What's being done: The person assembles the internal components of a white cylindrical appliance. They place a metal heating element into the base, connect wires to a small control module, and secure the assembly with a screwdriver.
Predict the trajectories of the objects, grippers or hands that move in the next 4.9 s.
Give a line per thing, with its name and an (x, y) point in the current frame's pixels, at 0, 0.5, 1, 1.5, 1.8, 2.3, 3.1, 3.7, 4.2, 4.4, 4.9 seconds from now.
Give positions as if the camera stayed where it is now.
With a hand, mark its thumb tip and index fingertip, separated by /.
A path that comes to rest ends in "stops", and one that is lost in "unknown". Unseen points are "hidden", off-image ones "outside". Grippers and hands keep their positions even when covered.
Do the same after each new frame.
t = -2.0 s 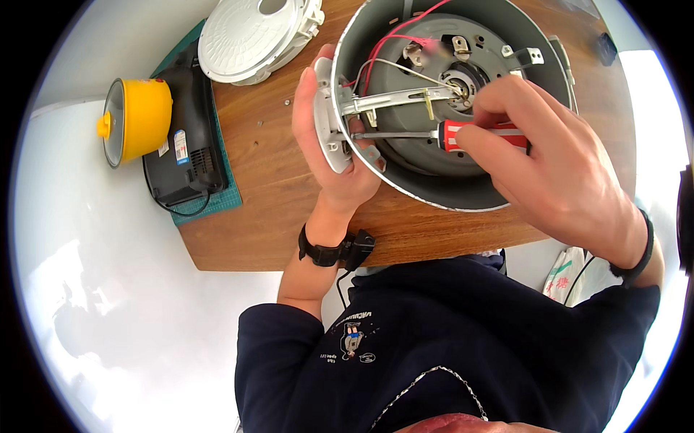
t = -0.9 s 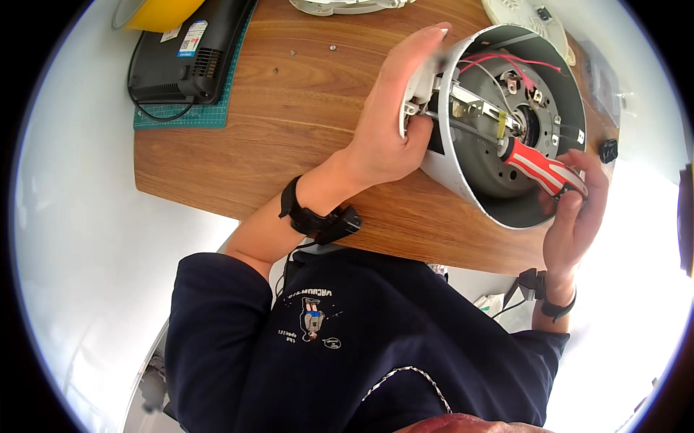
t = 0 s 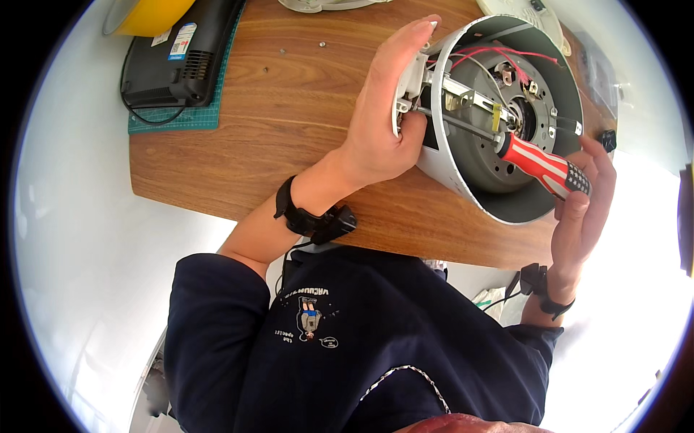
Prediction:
stars-and-stripes screwdriver: (511, 148) (507, 150) (505, 149) (501, 146) (504, 142) (500, 145) (494, 138) (610, 142) (649, 95) hidden (650, 84)
white cylindrical appliance housing: (500, 119) (501, 121) (500, 122) (499, 122) (497, 123) (500, 124) (495, 122) (505, 135) (503, 126) stops
white control panel with metal lever: (409, 87) (408, 88) (408, 89) (403, 84) (403, 79) (404, 76) (396, 72) (420, 89) (400, 89) stops
left hand: (405, 104)/(431, 29) (406, 102)/(433, 33) (403, 103)/(431, 30) (401, 99)/(425, 28) (401, 97)/(423, 27) (400, 96)/(421, 25) (403, 85)/(417, 25) (420, 117)/(423, 29) (290, 73)/(290, 47) (265, 67)/(267, 56) (274, 63)/(276, 57)
right hand: (576, 193)/(591, 136) (578, 204)/(588, 137) (577, 192)/(578, 139) (566, 187)/(561, 147) (553, 188)/(562, 151) (560, 184)/(555, 144) (537, 179)/(543, 149) (635, 196)/(618, 158) (646, 149)/(635, 120) (651, 140)/(643, 114) (647, 131)/(635, 110)

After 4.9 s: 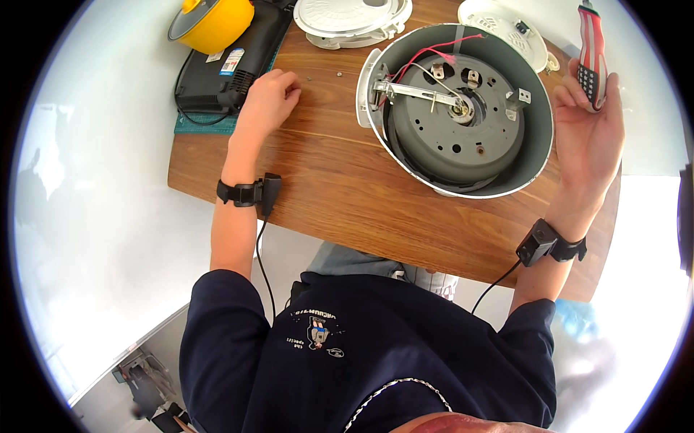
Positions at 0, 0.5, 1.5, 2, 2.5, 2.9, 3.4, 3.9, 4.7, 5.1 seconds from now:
stars-and-stripes screwdriver: (591, 27) (547, 18) (504, 42) (494, 50) (498, 38) (483, 33) (478, 30) (477, 31) (468, 33) (467, 31)
white cylindrical appliance housing: (460, 111) (460, 111) (460, 111) (460, 111) (460, 111) (460, 111) (450, 116) (443, 120) (439, 121) (446, 115)
white control panel with metal lever: (369, 88) (369, 88) (369, 88) (369, 88) (369, 88) (369, 88) (352, 93) (345, 94) (353, 90) (359, 90)
left hand: (295, 88)/(297, 84) outside outside outside (338, 20)/(351, 3) (339, 83)/(358, 44) (335, 60)/(370, 67) (328, 58)/(362, 60) (344, 53)/(370, 58) (346, 56)/(362, 48)
right hand: (613, 82)/(588, 62) (603, 77)/(566, 46) (575, 90)/(561, 67) (509, 96)/(522, 62) (517, 89)/(528, 59) (505, 82)/(518, 57) (501, 83)/(517, 55) (497, 85)/(519, 51) (490, 88)/(516, 55) (487, 83)/(515, 52)

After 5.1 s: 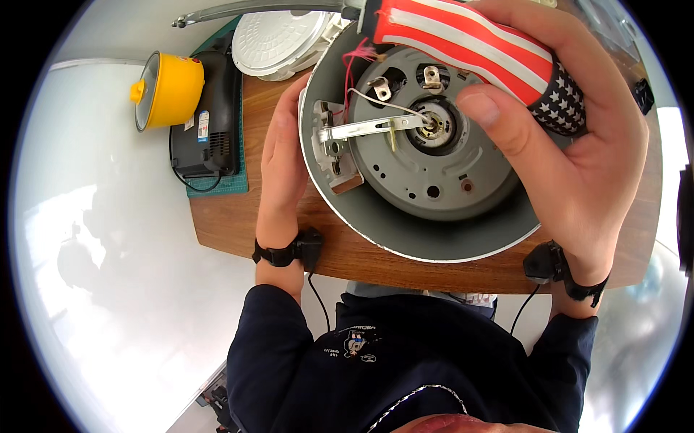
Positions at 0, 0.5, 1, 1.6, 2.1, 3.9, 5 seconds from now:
stars-and-stripes screwdriver: (390, 19) (392, 20) (516, 94) (438, 86) (406, 90) (430, 94) (434, 101)
white cylindrical appliance housing: (425, 136) (427, 135) (434, 130) (440, 136) (442, 140) (437, 130) (438, 133)
white control panel with metal lever: (314, 136) (314, 137) (318, 143) (327, 154) (331, 152) (316, 133) (321, 134)
small dark screw: (178, 23) (180, 24) (344, 69) (332, 96) (319, 107) (329, 88) (334, 87)
left hand: (282, 106)/(310, 72) (351, 181)/(287, 99) (343, 175)/(295, 98) (351, 188)/(316, 98) (349, 185)/(331, 106) (350, 174)/(321, 79) (354, 198)/(326, 82)
right hand: (454, 95)/(485, 20) (479, 95)/(496, 22) (572, 150)/(575, 85) (539, 110)/(499, 50) (499, 108)/(442, 51) (501, 140)/(478, 67) (505, 152)/(483, 75)

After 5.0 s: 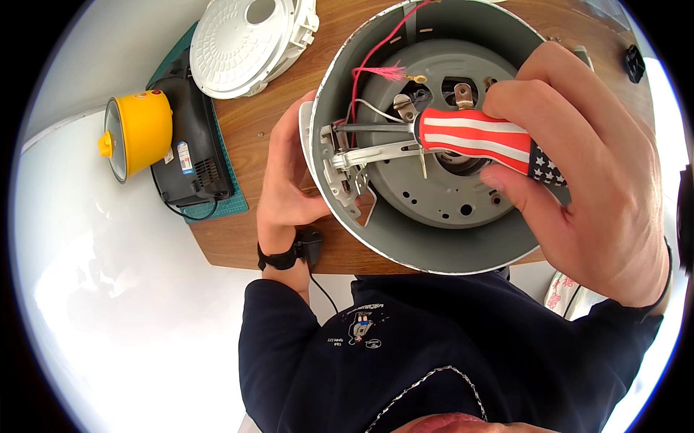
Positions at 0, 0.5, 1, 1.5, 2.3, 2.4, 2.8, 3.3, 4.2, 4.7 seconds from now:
stars-and-stripes screwdriver: (445, 131) (446, 132) (448, 124) (441, 134) (435, 140) (435, 147) (443, 149) (442, 140) (461, 182) (462, 179)
white cylindrical appliance housing: (439, 136) (443, 136) (448, 136) (446, 136) (443, 136) (445, 136) (450, 128) (440, 126) (421, 110) (418, 115)
white control panel with metal lever: (318, 155) (319, 160) (320, 161) (314, 165) (308, 162) (309, 161) (307, 158) (311, 146) (301, 130) (294, 140)
small dark screw: (333, 128) (331, 132) (331, 129) (324, 132) (318, 131) (319, 131) (323, 129) hidden hidden hidden
left hand: (363, 208)/(308, 96) (365, 209)/(310, 99) (370, 218)/(316, 99) (378, 213)/(305, 95) (325, 219)/(299, 92) (334, 213)/(296, 92) (335, 211)/(298, 91) (305, 159)/(299, 81) (288, 131)/(292, 73) (286, 142)/(289, 78)
right hand: (515, 174)/(502, 112) (521, 173)/(508, 113) (528, 171)/(511, 104) (525, 178)/(506, 122) (509, 195)/(535, 122) (509, 210)/(543, 129) (516, 220)/(559, 132) (518, 182)/(565, 98) (513, 200)/(567, 133) (493, 213)/(541, 151)

